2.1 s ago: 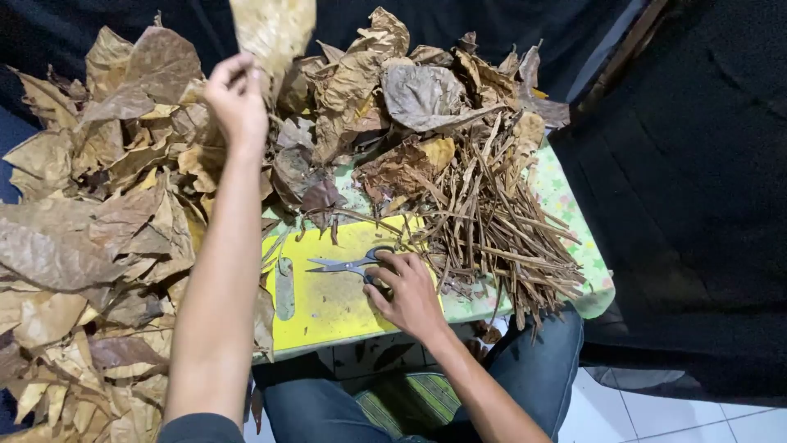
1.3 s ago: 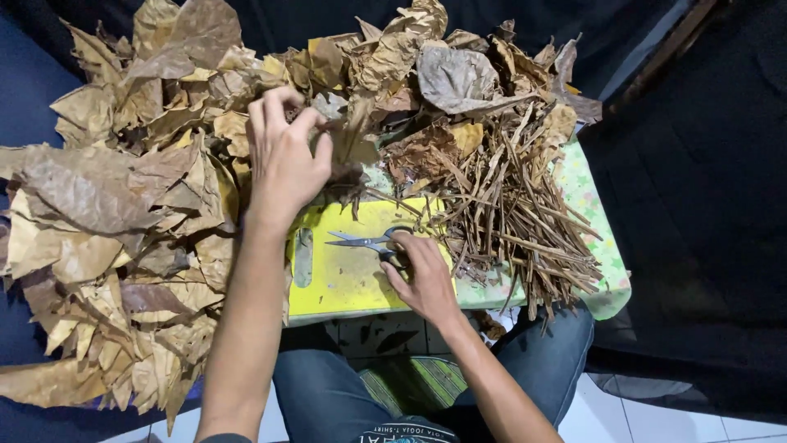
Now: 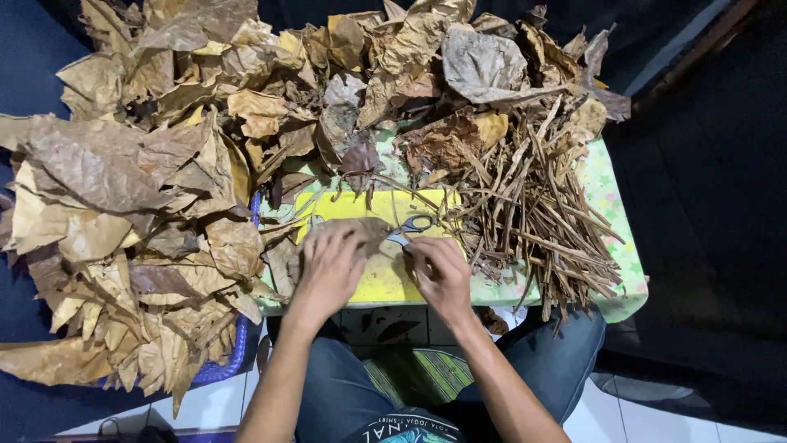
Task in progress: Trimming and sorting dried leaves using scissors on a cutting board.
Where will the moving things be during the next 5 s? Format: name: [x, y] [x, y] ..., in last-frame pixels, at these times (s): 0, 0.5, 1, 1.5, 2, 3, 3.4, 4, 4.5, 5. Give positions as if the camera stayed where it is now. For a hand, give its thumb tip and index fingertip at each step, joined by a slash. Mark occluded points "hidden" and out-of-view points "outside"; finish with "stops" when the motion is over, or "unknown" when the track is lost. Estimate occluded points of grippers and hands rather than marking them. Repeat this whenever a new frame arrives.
scissors with dark handles: [403, 231] [403, 231] [403, 231] [403, 231] [403, 231] [403, 231] [404, 239] [401, 259] [400, 262] [431, 259]
oval grey-brown dried leaf: [362, 236] [351, 240] [346, 238] [345, 241] [341, 241] [350, 241] [347, 240] [323, 250] [342, 269] [327, 254]
brown leaf stalk: hidden hidden [405, 196] [552, 148] hidden hidden hidden hidden hidden hidden
left hand: [365, 263]/[367, 242] [366, 263]/[368, 249] [362, 263]/[365, 251] [369, 273]/[373, 253] [371, 278]/[371, 263] [371, 276]/[377, 268] [366, 271]/[369, 273] [369, 251]/[392, 228] [373, 244]/[381, 232] [397, 269]/[407, 250]
right hand: [415, 249]/[407, 246] [425, 241]/[431, 223] [392, 247]/[397, 235] [533, 193]/[552, 174] [414, 221]/[410, 217] [477, 239]/[469, 224] [440, 249]/[419, 239] [415, 280]/[416, 246] [428, 306]/[430, 276] [440, 288]/[444, 258]

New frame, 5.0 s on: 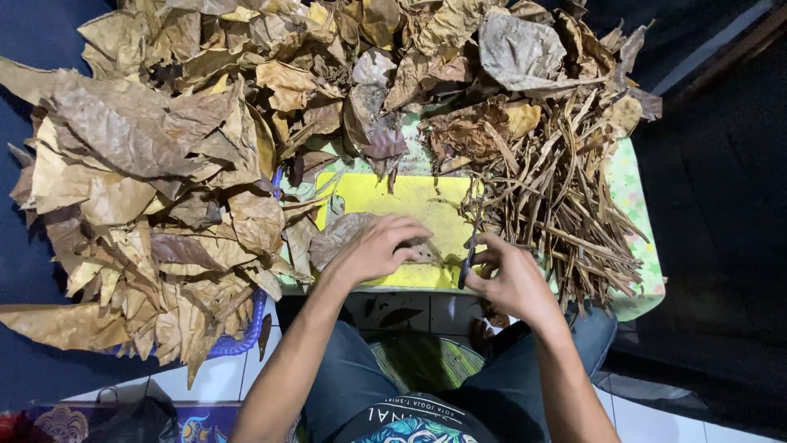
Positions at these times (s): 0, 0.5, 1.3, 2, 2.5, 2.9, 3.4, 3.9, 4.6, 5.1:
scissors with dark handles: [471, 247] [454, 240] [435, 272] [417, 274] [415, 271] [437, 227] [426, 196] [430, 200] [435, 205] [437, 209]
oval grey-brown dried leaf: [350, 237] [345, 242] [337, 254] [317, 254] [318, 273] [323, 257] [339, 257] [364, 209] [354, 217] [358, 218]
left hand: [421, 257]/[432, 238] [418, 251]/[417, 250] [418, 245]/[414, 250] [405, 246]/[405, 254] [403, 250]/[402, 251] [403, 257]/[411, 261] [409, 250]/[416, 250] [411, 247]/[419, 246] [419, 240]/[417, 229] [414, 241]/[408, 237]
right hand: [467, 278]/[471, 249] [444, 264]/[455, 242] [414, 297]/[435, 297] [397, 291]/[419, 299] [401, 288]/[418, 301] [437, 257]/[452, 235] [422, 232]/[418, 228] [425, 242]/[420, 236] [490, 221]/[485, 217] [450, 241]/[454, 219]

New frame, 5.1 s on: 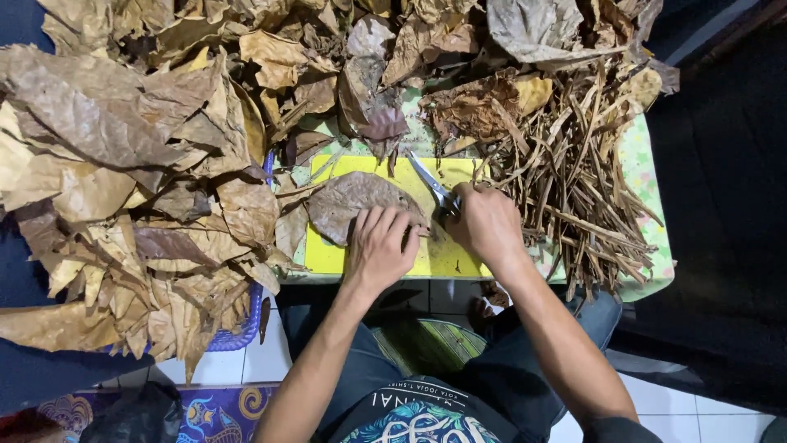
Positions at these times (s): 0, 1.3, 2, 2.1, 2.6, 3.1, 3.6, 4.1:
scissors with dark handles: [440, 193] [494, 247] [506, 235] [502, 239] [487, 237] [471, 230] [477, 238] [474, 237]
oval grey-brown dried leaf: [357, 206] [382, 223] [376, 227] [375, 226] [372, 228] [372, 214] [377, 210] [376, 209]
left hand: [416, 229]/[410, 225] [403, 223]/[410, 207] [390, 219]/[407, 215] [397, 221]/[405, 216] [397, 220]/[404, 217] [404, 206]/[411, 188] [438, 268]/[423, 234] [436, 267]/[421, 233]
right hand: [454, 227]/[458, 204] [502, 275]/[502, 254] [533, 263]/[514, 231] [528, 262]/[504, 240] [519, 259]/[492, 245] [510, 249]/[483, 224] [523, 255]/[488, 233] [524, 250]/[488, 233]

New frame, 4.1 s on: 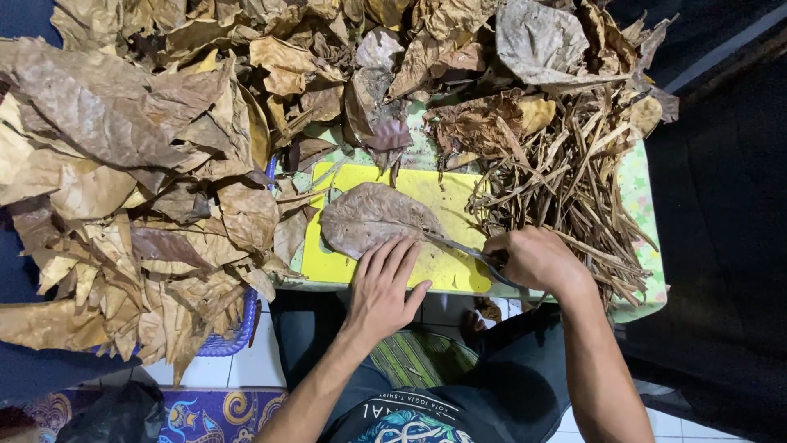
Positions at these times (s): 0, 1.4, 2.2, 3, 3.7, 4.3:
left hand: [430, 281]/[417, 247] [426, 277]/[425, 249] [428, 279]/[422, 248] [429, 286]/[430, 259] [422, 283]/[416, 252] [420, 281]/[418, 244]
right hand: [518, 268]/[484, 249] [512, 274]/[511, 279] [474, 286]/[465, 259] [482, 278]/[469, 253] [475, 276]/[472, 244] [501, 254]/[478, 243]

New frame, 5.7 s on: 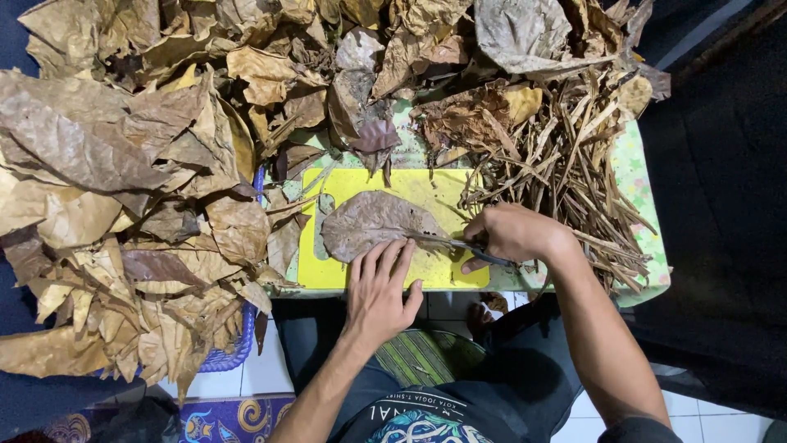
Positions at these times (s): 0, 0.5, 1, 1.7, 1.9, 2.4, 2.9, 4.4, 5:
scissors with dark handles: [462, 245] [461, 243] [461, 242] [462, 241] [455, 240] [457, 237] [449, 236] [448, 239] [446, 244]
left hand: [417, 281]/[412, 242] [416, 282]/[412, 242] [416, 282]/[412, 245] [417, 283]/[413, 245] [417, 284]/[413, 246] [416, 283]/[414, 246] [415, 283]/[413, 247] [400, 271]/[399, 249] [403, 275]/[403, 249]
right hand: [473, 261]/[465, 242] [464, 266]/[467, 244] [458, 278]/[468, 254] [467, 268]/[471, 248] [456, 276]/[461, 251] [461, 267]/[463, 238] [461, 261]/[460, 233] [460, 279]/[453, 246] [449, 285]/[451, 246]

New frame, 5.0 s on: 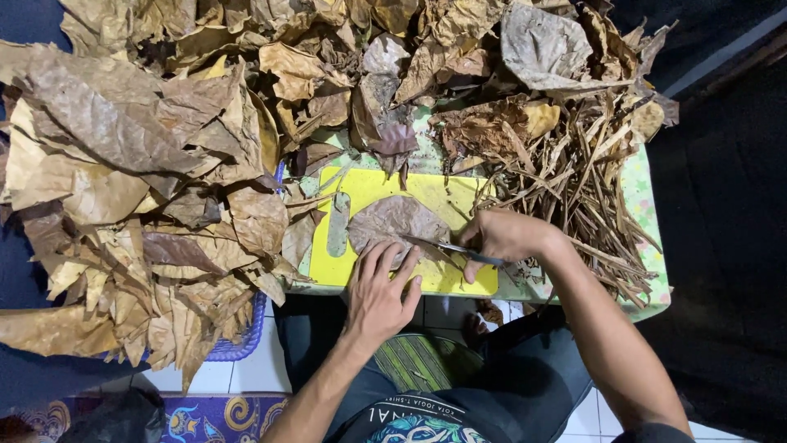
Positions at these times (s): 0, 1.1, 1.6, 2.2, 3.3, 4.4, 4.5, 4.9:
scissors with dark handles: [457, 250] [445, 248] [444, 245] [441, 244] [430, 245] stops
oval grey-brown dried leaf: [397, 226] [399, 228] [400, 229] [401, 231] [404, 230] [412, 234] stops
right hand: [459, 290]/[462, 253] [446, 282]/[450, 247] [451, 284]/[454, 245] [454, 278]/[452, 246] [446, 272]/[445, 249] [445, 278]/[452, 248] [443, 275]/[449, 246] [439, 269]/[440, 241]

